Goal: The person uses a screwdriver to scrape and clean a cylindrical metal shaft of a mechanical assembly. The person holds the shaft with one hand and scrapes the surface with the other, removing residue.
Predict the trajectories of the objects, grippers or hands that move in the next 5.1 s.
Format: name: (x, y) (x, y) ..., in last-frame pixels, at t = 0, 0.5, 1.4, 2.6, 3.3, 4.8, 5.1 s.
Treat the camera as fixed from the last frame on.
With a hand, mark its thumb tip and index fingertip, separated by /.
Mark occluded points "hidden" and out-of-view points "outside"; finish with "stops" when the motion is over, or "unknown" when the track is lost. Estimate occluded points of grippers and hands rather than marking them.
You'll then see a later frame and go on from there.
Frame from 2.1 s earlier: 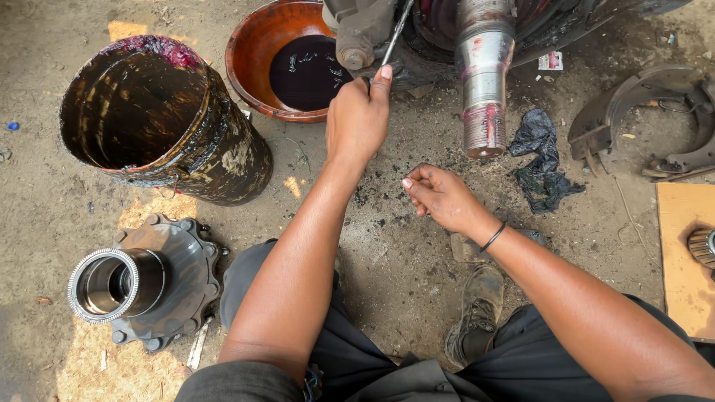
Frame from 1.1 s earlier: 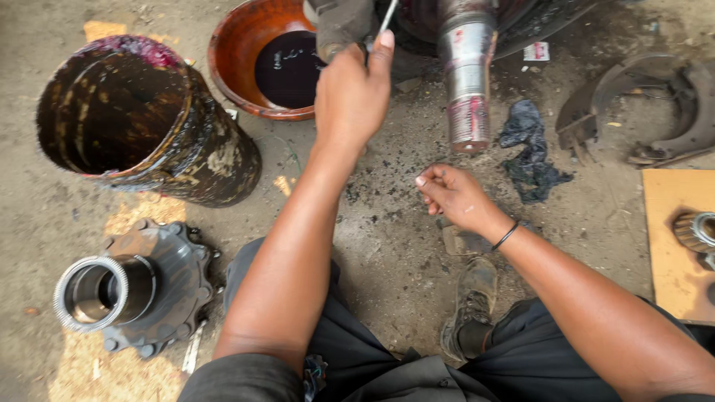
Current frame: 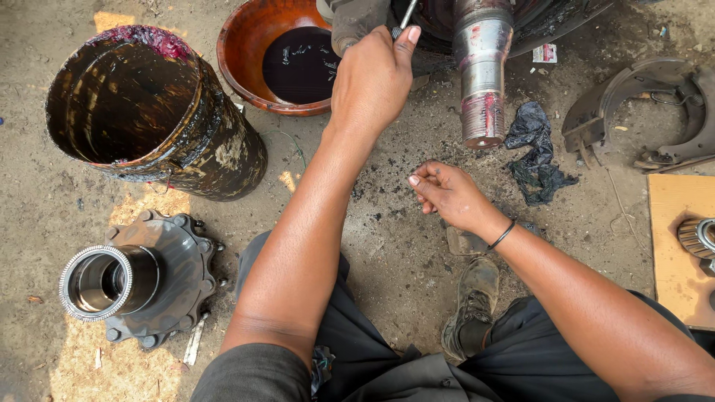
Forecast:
black-handled screwdriver: (401, 30) (412, 25) (400, 36) (390, 20) (414, 29) (412, 11) (411, 11)
left hand: (414, 28)/(394, 66) (425, 23)/(402, 55) (410, 34)/(390, 76) (405, 22)/(369, 61) (433, 33)/(402, 68) (430, 14)/(413, 43) (426, 22)/(405, 50)
right hand: (411, 179)/(412, 186) (409, 180)/(411, 187) (416, 176)/(415, 183) (432, 164)/(432, 170) (505, 115)/(535, 48) (500, 117)/(525, 54) (501, 118)/(526, 54)

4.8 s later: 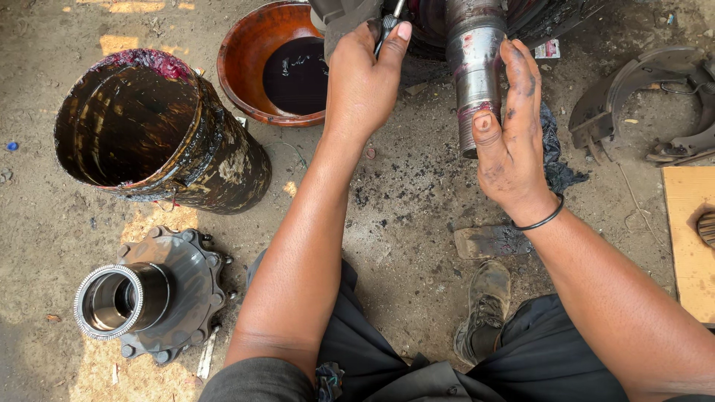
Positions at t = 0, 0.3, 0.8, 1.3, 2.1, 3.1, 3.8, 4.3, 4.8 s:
black-handled screwdriver: (391, 21) (390, 22) (386, 26) (385, 30) (400, 18) (428, 19) (438, 20) (440, 18) (408, 27)
left hand: (408, 23)/(396, 52) (406, 31)/(389, 59) (398, 34)/(387, 47) (394, 46)/(381, 48) (401, 36)/(393, 19) (430, 37)/(421, 24) (444, 35)/(433, 21) (447, 33)/(439, 19) (414, 43)/(403, 41)

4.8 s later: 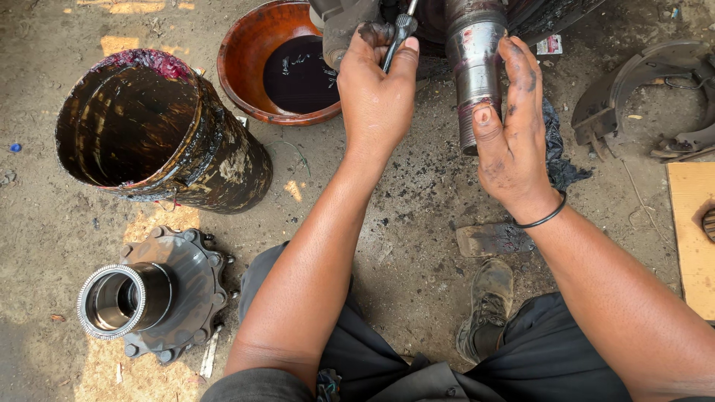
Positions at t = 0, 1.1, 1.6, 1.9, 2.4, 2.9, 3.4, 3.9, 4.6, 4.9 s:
black-handled screwdriver: (404, 25) (438, 22) (460, 25) (433, 26) (459, 20) (441, 28) (421, 29) (409, 42) (407, 58) (401, 61)
left hand: (411, 41)/(400, 39) (447, 37)/(448, 45) (473, 46)/(476, 40) (443, 40)/(449, 45) (478, 27)/(478, 50) (453, 37)/(454, 55) (430, 35)/(433, 52) (414, 45)/(419, 64) (420, 62)/(421, 80) (414, 62)/(416, 83)

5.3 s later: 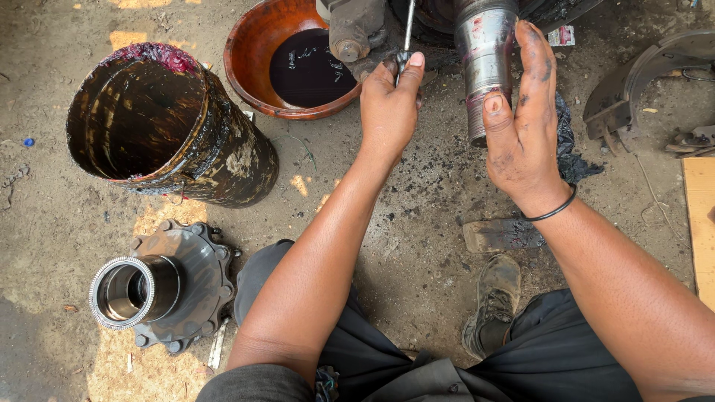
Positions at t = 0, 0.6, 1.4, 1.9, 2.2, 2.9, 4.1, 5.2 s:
black-handled screwdriver: (404, 56) (404, 34) (411, 53) (410, 41) (411, 57) (412, 51) (416, 40) (419, 38)
left hand: (419, 57)/(418, 81) (419, 39)/(412, 59) (425, 54)/(423, 75) (427, 41)/(427, 61) (428, 58)/(425, 76) (429, 53)/(420, 76) (432, 43)/(430, 65) (427, 45)/(426, 66)

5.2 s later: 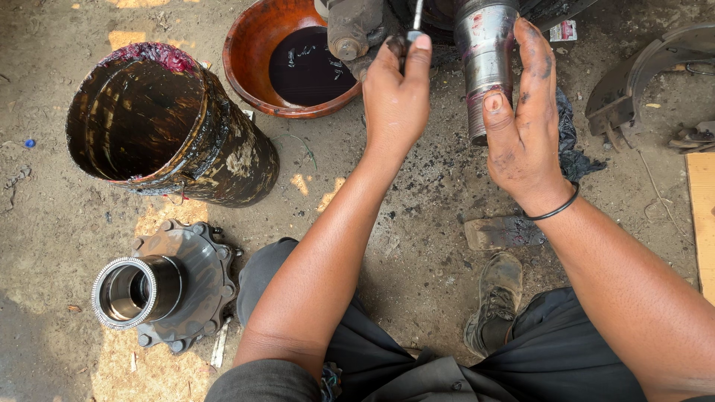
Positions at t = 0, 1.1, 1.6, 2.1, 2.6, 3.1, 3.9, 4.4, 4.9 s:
black-handled screwdriver: (414, 35) (413, 27) (410, 29) (410, 29) (410, 30) (409, 29) (407, 29) (381, 18) (369, 16)
left hand: (423, 41)/(423, 63) (428, 31)/(422, 57) (419, 34)/(417, 66) (419, 34)/(422, 62) (419, 36)/(421, 64) (419, 34)/(420, 64) (418, 33)/(414, 64) (384, 30)/(371, 43) (375, 26)/(361, 17)

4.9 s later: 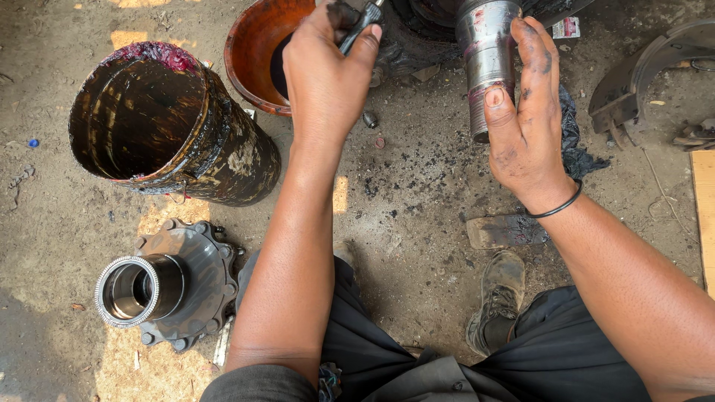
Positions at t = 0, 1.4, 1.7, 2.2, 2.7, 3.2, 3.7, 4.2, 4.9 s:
black-handled screwdriver: (370, 15) (374, 12) (383, 13) (410, 10) (396, 9) (377, 7) (394, 5) (371, 6) (362, 8)
left hand: (376, 24)/(362, 15) (377, 32)/(354, 14) (386, 32)/(366, 11) (414, 25)/(393, 7) (406, 13)/(390, 6) (377, 23)/(360, 40) (399, 15)/(381, 8) (372, 15)/(358, 26) (364, 14)/(347, 17)

